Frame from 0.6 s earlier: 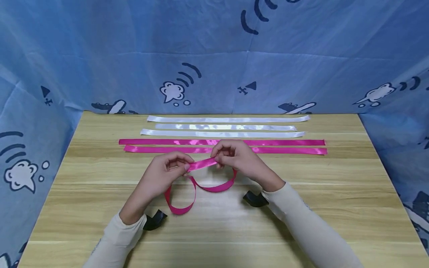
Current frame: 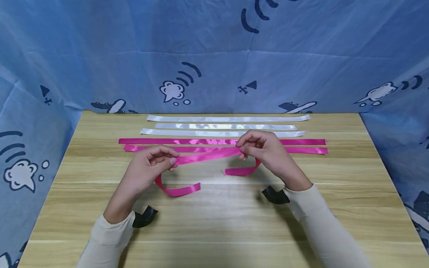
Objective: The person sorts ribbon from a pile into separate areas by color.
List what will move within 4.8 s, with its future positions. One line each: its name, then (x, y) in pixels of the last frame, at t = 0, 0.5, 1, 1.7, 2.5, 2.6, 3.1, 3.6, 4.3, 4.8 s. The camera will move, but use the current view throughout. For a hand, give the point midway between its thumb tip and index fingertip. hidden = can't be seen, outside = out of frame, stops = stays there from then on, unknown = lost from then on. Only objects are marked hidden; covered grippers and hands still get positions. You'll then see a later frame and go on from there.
pink satin ribbon: (208, 156) (212, 152) (215, 151) (216, 150) (216, 150) (216, 150) (216, 151) (219, 154) (221, 159) (222, 158)
left hand: (185, 158) (171, 154) (156, 151) (138, 148) (123, 146) (121, 147) (117, 147) (125, 150) (133, 156) (137, 154)
right hand: (246, 148) (269, 143) (288, 144) (308, 143) (321, 142) (322, 142) (329, 145) (326, 150) (322, 153) (323, 154)

